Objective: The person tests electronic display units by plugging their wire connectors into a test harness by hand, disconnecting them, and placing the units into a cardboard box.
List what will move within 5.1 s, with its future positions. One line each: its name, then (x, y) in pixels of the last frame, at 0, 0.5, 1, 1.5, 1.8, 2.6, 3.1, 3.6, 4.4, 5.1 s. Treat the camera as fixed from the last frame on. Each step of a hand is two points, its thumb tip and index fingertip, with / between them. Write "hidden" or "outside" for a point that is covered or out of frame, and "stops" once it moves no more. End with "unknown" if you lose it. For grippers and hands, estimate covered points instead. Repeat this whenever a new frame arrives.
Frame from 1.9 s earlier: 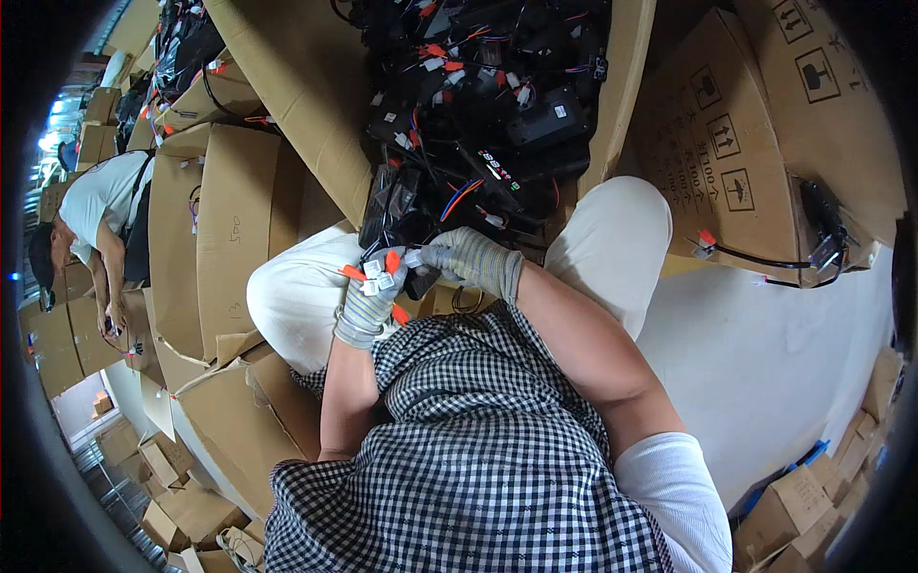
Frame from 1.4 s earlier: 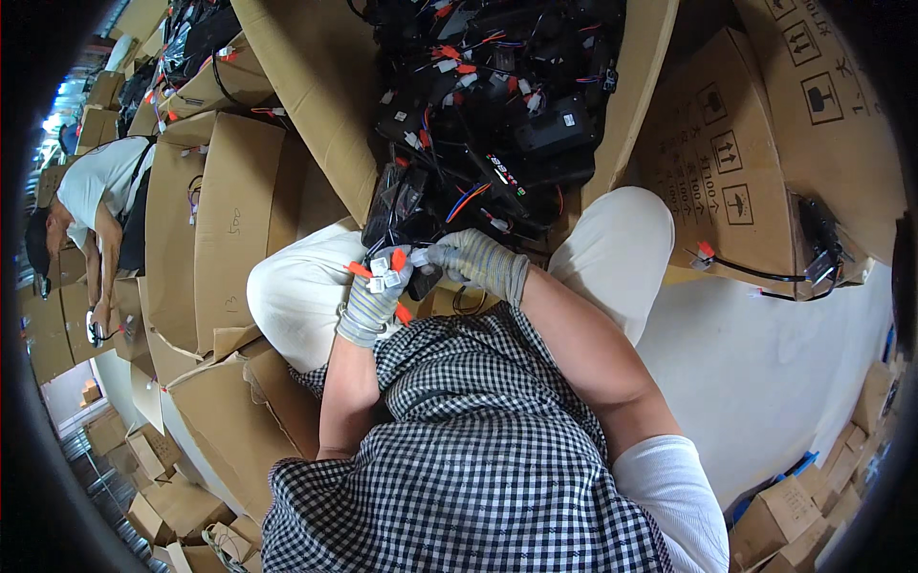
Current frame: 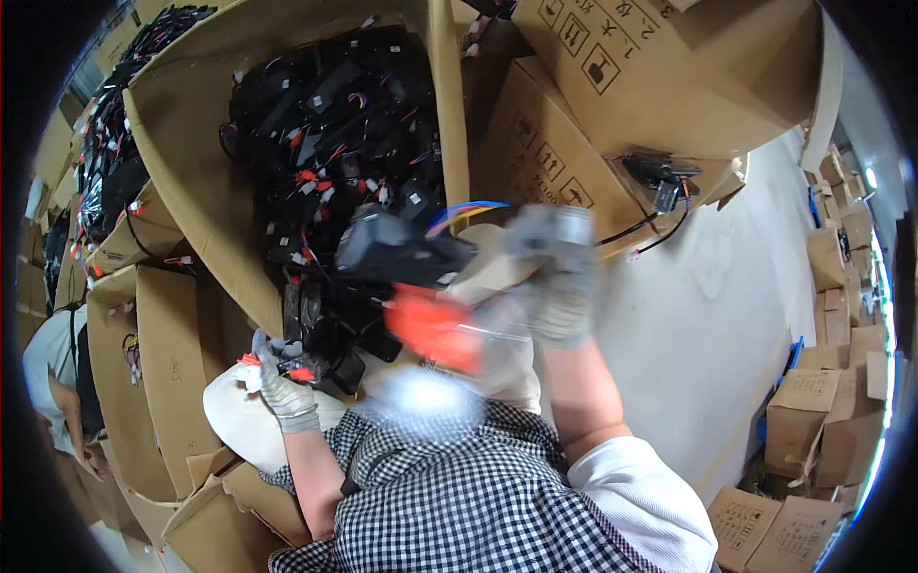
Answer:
bunch of black display units with wires: (307, 327) (303, 333) (297, 344) (294, 340) (300, 330) (310, 319) (307, 329) (314, 333) (305, 331) (295, 337)
black display unit with coloured wires: (406, 255) (714, 279) (632, 295) hidden hidden hidden hidden hidden hidden hidden
test harness cable with white plug: (480, 304) (471, 326) (549, 316) (338, 299) (295, 294) (359, 346) (341, 315) (361, 342) (283, 335) (257, 353)
left hand: (260, 350)/(261, 334) (256, 353)/(252, 337) (262, 351)/(264, 338) (273, 350)/(283, 336) (294, 342)/(310, 333) (288, 339)/(302, 309) (336, 341)/(317, 314) (359, 357)/(352, 330) (291, 347)/(288, 327) (264, 363)/(269, 333)
right hand: (565, 244)/(538, 245) (729, 280)/(727, 272) (653, 286)/(648, 282) (368, 296)/(356, 298) (302, 293)/(302, 306) (359, 346)/(363, 342) (345, 309)/(358, 331) (371, 331)/(372, 347) (433, 330)/(423, 320) (389, 392)/(378, 363)

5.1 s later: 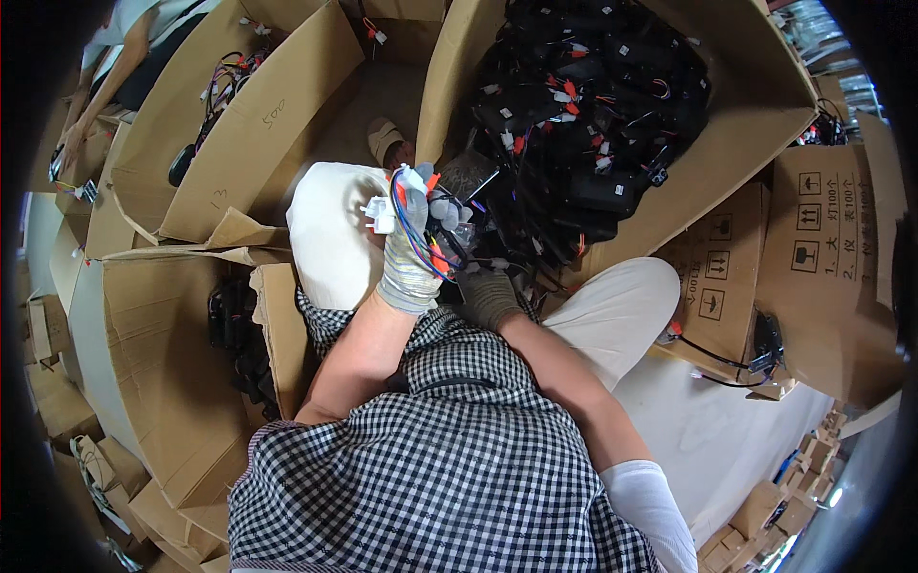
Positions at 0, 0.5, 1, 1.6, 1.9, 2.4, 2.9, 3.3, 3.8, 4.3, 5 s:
bunch of black display units with wires: (462, 201) (464, 207) (461, 203) (460, 208) (469, 236) (275, 230) (209, 348) (248, 345) stops
test harness cable with white plug: (406, 178) (397, 169) (429, 226) (523, 262) (513, 231) (547, 212) (536, 220) (568, 219) (468, 265) (514, 279) (482, 328)
bunch of black display units with red and white plugs: hidden hidden hidden hidden hidden hidden hidden (542, 212) (514, 228) (501, 252) (504, 252)
left hand: (411, 194)/(431, 172) (403, 184)/(419, 164) (426, 242)/(426, 226) (390, 222)/(390, 219) (315, 264)/(363, 262) unknown
right hand: (449, 303)/(461, 272) (515, 302)/(514, 287) (507, 265)/(505, 240) (553, 291)/(519, 295) (511, 230)/(504, 229) (532, 220)/(535, 224) (528, 231)/(527, 235) (556, 230)/(546, 232) (475, 274)/(473, 266) (528, 289)/(512, 297) (489, 326)/(483, 327)

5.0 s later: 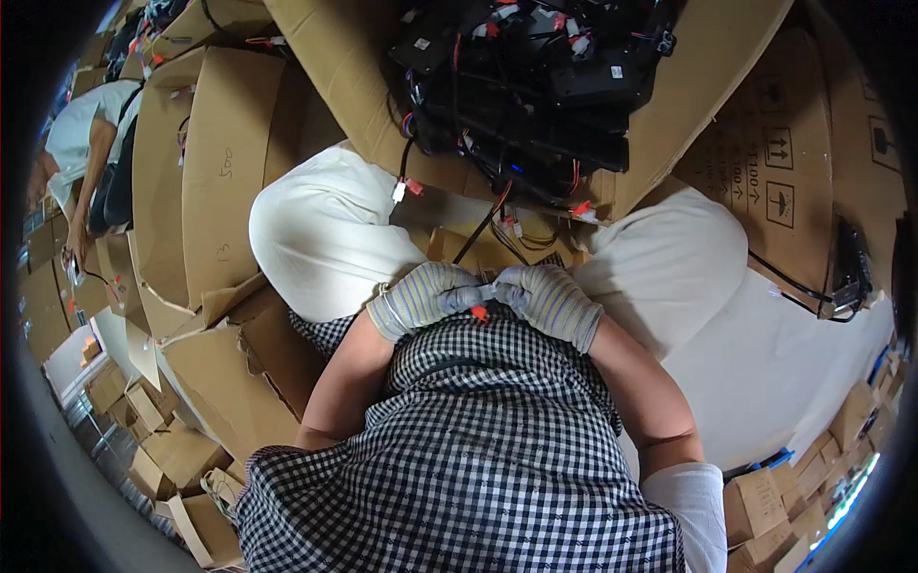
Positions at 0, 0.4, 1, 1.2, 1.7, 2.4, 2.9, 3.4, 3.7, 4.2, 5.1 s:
test harness cable with white plug: (495, 292) (495, 291) (576, 215) (510, 168) (500, 124) (552, 129) (535, 203) (512, 278) (504, 268) (510, 258) (549, 140)
bunch of black display units with red and white plugs: (505, 193) (503, 189) (506, 191) (511, 197) (517, 190) (490, 158) (486, 171) (505, 193) (511, 189) (526, 178) (479, 151)
left hand: (479, 299)/(477, 297) (481, 294)/(470, 296) (516, 290)/(519, 266) (517, 287)/(523, 258) (518, 258)/(515, 239) (490, 208)/(495, 183) (465, 197)/(474, 184) (478, 283)/(485, 266) (472, 278)/(479, 261) (477, 266)/(477, 251) (471, 196)/(482, 191)
right hand: (500, 290)/(499, 289) (496, 294)/(499, 298) (579, 211)/(569, 221) (517, 167)/(512, 171) (506, 125)/(501, 133) (564, 143)/(544, 135) (538, 211)/(529, 221) (511, 280)/(522, 289) (507, 267)/(509, 262) (511, 258)/(507, 257) (552, 144)/(546, 157)

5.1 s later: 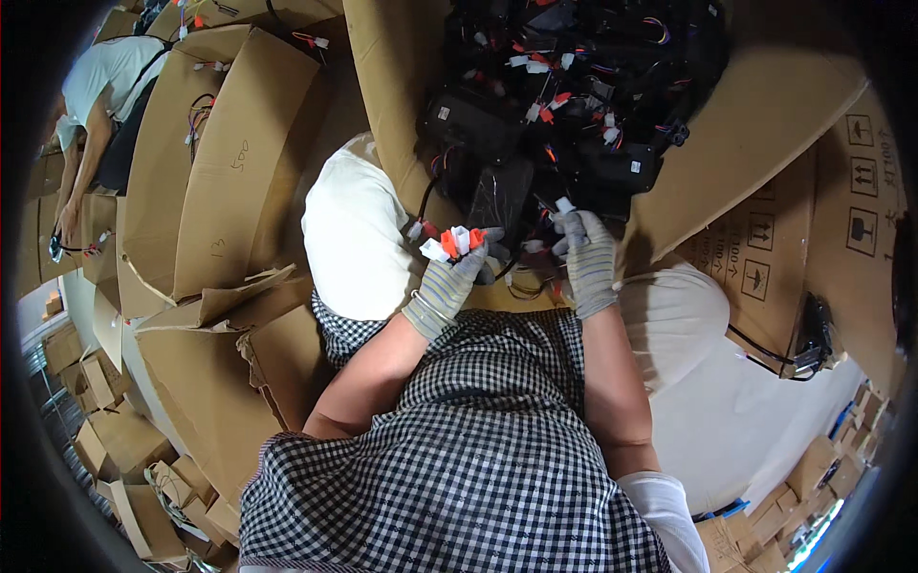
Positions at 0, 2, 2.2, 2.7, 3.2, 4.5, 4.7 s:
test harness cable with white plug: (564, 206) (505, 302) (504, 303) (582, 232) hidden (546, 230) (524, 236)
bunch of black display units with red and white plugs: (495, 203) (512, 222) (516, 218) (511, 222) (533, 232) (483, 189) (511, 197)
left hand: (487, 246)/(495, 242) (490, 292)/(497, 280) (487, 291)/(494, 282) (523, 303)/(527, 288) (543, 325)/(518, 323) (464, 222)/(498, 207) (462, 224)/(513, 224)
right hand: (566, 210)/(557, 220) (524, 308)/(523, 302) (525, 307)/(522, 301) (586, 245)/(587, 244) (480, 218)/(479, 209) (550, 240)/(536, 255) (535, 237)/(530, 260)

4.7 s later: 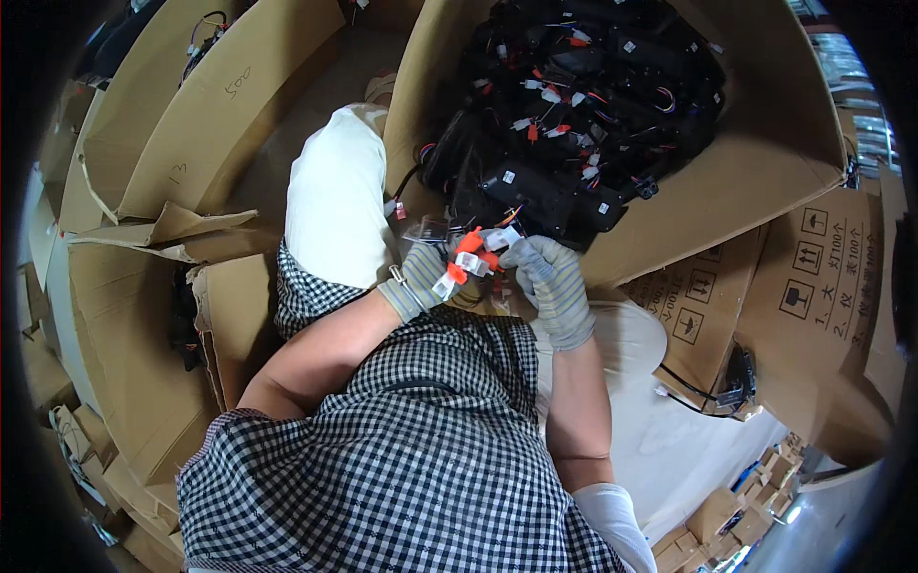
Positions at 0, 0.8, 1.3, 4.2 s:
test harness cable with white plug: (514, 239) (512, 296) (529, 200) (498, 224)
left hand: (443, 216)/(489, 229) (475, 279)/(482, 262) (486, 299)/(493, 280) (464, 226)/(465, 219)
right hand: (526, 243)/(511, 263) (509, 305)/(516, 310) (527, 208)/(539, 200) (504, 241)/(506, 239)

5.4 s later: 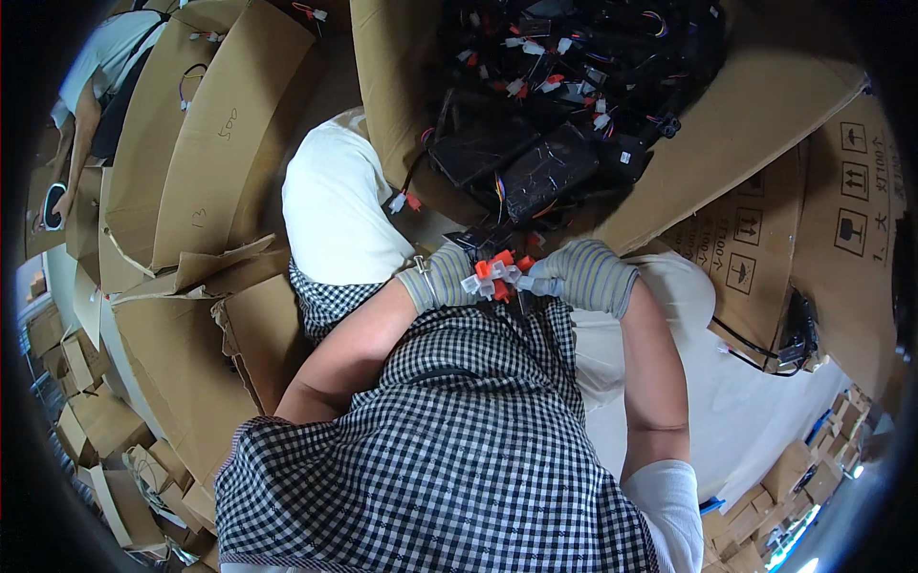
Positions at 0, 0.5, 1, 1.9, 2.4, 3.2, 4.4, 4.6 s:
test harness cable with white plug: (528, 284) (540, 257) (532, 281) (619, 105) (554, 176) (519, 206) (538, 182) (563, 167)
bunch of black display units with red and white plugs: (514, 193) (513, 187) (513, 187) (516, 186) (502, 165) (504, 161) (509, 173) (519, 171)
left hand: (500, 258)/(517, 243) (487, 261)/(502, 258) (494, 290)/(501, 252) (489, 256)/(515, 255) (474, 205)/(471, 186) (450, 199)/(468, 186) (476, 219)/(508, 218) (487, 229)/(520, 234)
right hand: (533, 285)/(541, 281) (545, 261)/(555, 261) (531, 279)/(539, 277) (623, 110)/(612, 119) (560, 179)/(569, 182) (524, 212)/(524, 220) (552, 169)/(563, 156) (565, 169)/(568, 156)

